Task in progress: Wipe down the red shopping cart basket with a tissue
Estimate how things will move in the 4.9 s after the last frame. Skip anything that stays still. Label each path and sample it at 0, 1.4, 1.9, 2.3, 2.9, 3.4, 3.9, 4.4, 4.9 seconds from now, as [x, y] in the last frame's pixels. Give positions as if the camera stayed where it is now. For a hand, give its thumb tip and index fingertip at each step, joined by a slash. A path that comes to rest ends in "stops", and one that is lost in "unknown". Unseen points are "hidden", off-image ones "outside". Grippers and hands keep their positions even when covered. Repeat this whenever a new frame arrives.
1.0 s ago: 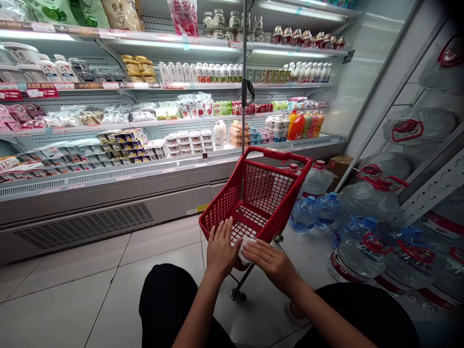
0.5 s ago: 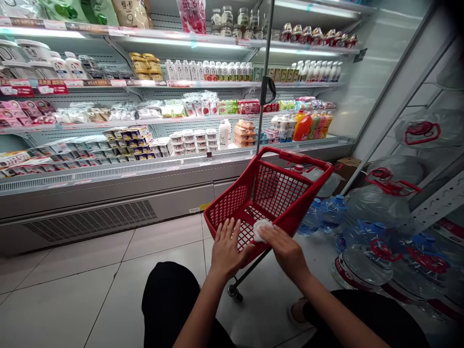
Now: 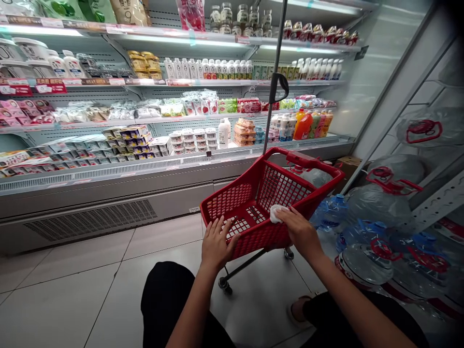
red shopping cart: [267, 205] [270, 206] [266, 206] [268, 205] [270, 207] [272, 207] [275, 207] [277, 204] [275, 202]
white tissue: [278, 213] [326, 199] [339, 192] [322, 193] [330, 194] [296, 208] [282, 217] [268, 222] [305, 200]
left hand: [239, 234]/[232, 219] [282, 232]/[276, 210] [290, 231]/[290, 208] [291, 231]/[291, 209] [262, 234]/[261, 214] [266, 242]/[265, 222] [263, 245]/[263, 223] [259, 246]/[261, 225] [257, 242]/[262, 223]
right hand: [290, 222]/[274, 211] [338, 216]/[321, 201] [348, 207]/[333, 192] [335, 204]/[319, 192] [343, 209]/[326, 194] [310, 220]/[294, 208] [297, 233]/[279, 222] [277, 237]/[262, 225] [316, 213]/[303, 200]

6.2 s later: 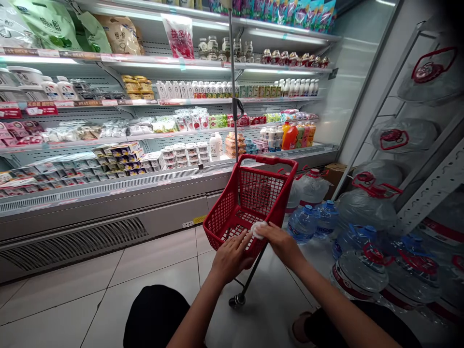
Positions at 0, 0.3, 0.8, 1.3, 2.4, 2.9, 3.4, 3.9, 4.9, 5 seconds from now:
red shopping cart: [251, 207] [247, 206] [249, 207] [255, 206] [250, 198] [248, 195] [254, 195] [257, 200] [260, 216] [260, 214]
white tissue: [258, 229] [264, 217] [274, 238] [261, 242] [294, 227] [277, 217] [277, 209] [262, 212] [305, 228] [286, 225]
left hand: [250, 256]/[251, 233] [237, 246]/[238, 227] [255, 251]/[253, 230] [255, 244]/[258, 225] [257, 220]/[263, 209] [267, 219]/[270, 202] [252, 210]/[248, 207] [248, 217]/[254, 204] [256, 226]/[255, 202] [257, 227]/[255, 203]
right hand: [269, 236]/[254, 229] [273, 225]/[260, 217] [287, 251]/[272, 238] [273, 256]/[257, 242] [301, 239]/[291, 226] [286, 227]/[275, 213] [285, 221]/[273, 206] [275, 225]/[261, 210] [310, 238]/[297, 224] [292, 236]/[279, 221]

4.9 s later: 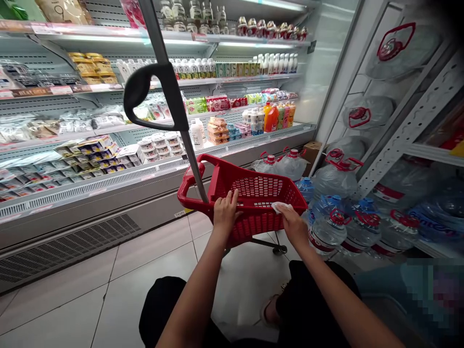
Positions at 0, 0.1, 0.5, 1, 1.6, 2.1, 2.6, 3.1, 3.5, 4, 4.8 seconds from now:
red shopping cart: [243, 201] [243, 200] [242, 200] [242, 198] [243, 195] [238, 192] [235, 192] [231, 190] stops
white tissue: [281, 207] [264, 207] [267, 206] [249, 205] [246, 206] [251, 205] [272, 207] [260, 208] [249, 211] [252, 221] [246, 223]
left hand: [240, 211]/[237, 189] [240, 211]/[237, 191] [238, 210]/[233, 190] [236, 207]/[233, 186] [242, 216]/[243, 198] [245, 217]/[244, 197] [241, 216]/[242, 197] [238, 216]/[241, 199] [243, 213]/[245, 199] [245, 216]/[242, 206] [236, 219]/[231, 208]
right hand: [284, 214]/[274, 204] [270, 215]/[259, 204] [276, 215]/[264, 205] [253, 211]/[243, 202] [254, 213]/[243, 202] [260, 212]/[249, 202] [282, 214]/[270, 204] [267, 213]/[256, 205] [259, 222]/[246, 211] [265, 229]/[250, 222] [260, 230]/[246, 223]

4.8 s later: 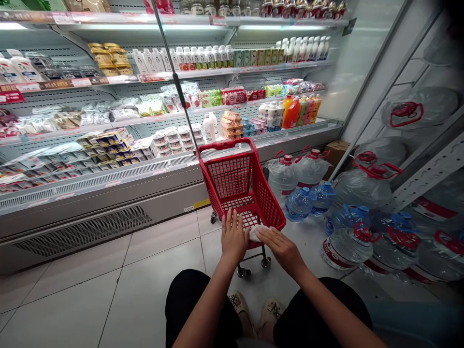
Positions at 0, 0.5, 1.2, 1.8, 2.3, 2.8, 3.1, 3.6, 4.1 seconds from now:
red shopping cart: [239, 193] [242, 193] [246, 195] [250, 195] [252, 201] [253, 203] [254, 204] [251, 203] [251, 201]
white tissue: [257, 233] [260, 228] [247, 230] [242, 224] [264, 206] [294, 194] [259, 215] [262, 208] [286, 190]
left hand: [245, 226]/[241, 213] [240, 224]/[240, 210] [233, 229]/[233, 211] [249, 233]/[234, 209] [244, 234]/[235, 213] [252, 240]/[244, 217] [252, 238]/[245, 217] [252, 237]/[245, 215] [237, 240]/[235, 221]
right hand: [273, 243]/[257, 234] [269, 238]/[257, 230] [258, 238]/[244, 232] [250, 235]/[238, 227] [278, 217]/[264, 206] [310, 209]/[296, 194] [273, 227]/[257, 217] [276, 222]/[262, 210] [301, 202]/[287, 189]

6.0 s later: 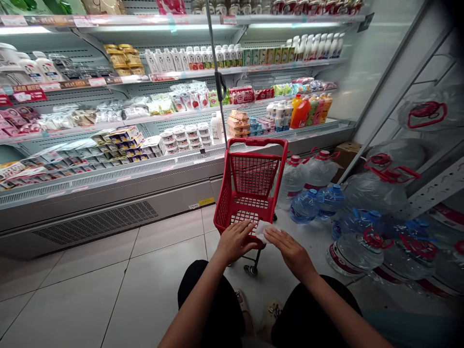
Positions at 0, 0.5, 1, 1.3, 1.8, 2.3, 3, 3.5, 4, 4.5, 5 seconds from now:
red shopping cart: [250, 191] [249, 188] [248, 190] [250, 190] [254, 196] [265, 200] [277, 200] [281, 200] stops
white tissue: [262, 229] [260, 228] [286, 223] [276, 226] [289, 223] [302, 220] [265, 207] [256, 212] [301, 184] [263, 199] [267, 203]
left hand: [255, 244]/[255, 223] [252, 245]/[252, 220] [255, 238]/[257, 210] [270, 237]/[268, 211] [264, 230]/[265, 204] [245, 217]/[249, 198] [238, 216]/[250, 195] [248, 216]/[253, 193] stops
right hand: [282, 245]/[265, 234] [274, 245]/[260, 230] [302, 243]/[289, 226] [285, 248]/[273, 231] [297, 236]/[287, 219] [306, 244]/[298, 225] [273, 217]/[265, 204] [263, 210]/[253, 199] [302, 192]/[302, 185] [260, 217]/[251, 202] [259, 212]/[256, 195]

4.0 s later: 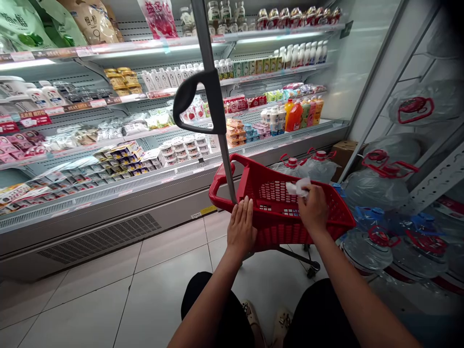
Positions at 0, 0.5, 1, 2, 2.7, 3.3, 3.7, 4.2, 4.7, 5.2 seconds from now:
red shopping cart: [279, 206] [278, 206] [279, 205] [273, 205] [268, 205] [263, 202] [259, 199] [246, 197] stops
white tissue: [299, 188] [262, 205] [266, 209] [264, 215] [276, 222] [270, 218] [286, 230] [267, 239] [270, 239] [271, 242]
left hand: [249, 226]/[253, 201] [247, 222]/[251, 200] [250, 223]/[254, 199] [238, 223]/[247, 201] [248, 227]/[255, 204] [260, 232]/[265, 211] [270, 234]/[267, 211] [257, 225]/[248, 210] [243, 224]/[238, 208] [244, 233]/[240, 216]
right hand: [300, 196]/[300, 189] [260, 223]/[250, 209] [260, 218]/[255, 201] [272, 224]/[264, 208] [284, 230]/[274, 213] [279, 225]/[269, 211] [295, 238]/[283, 222] [276, 246]/[263, 233] [276, 241]/[268, 238] [277, 243]/[265, 238]

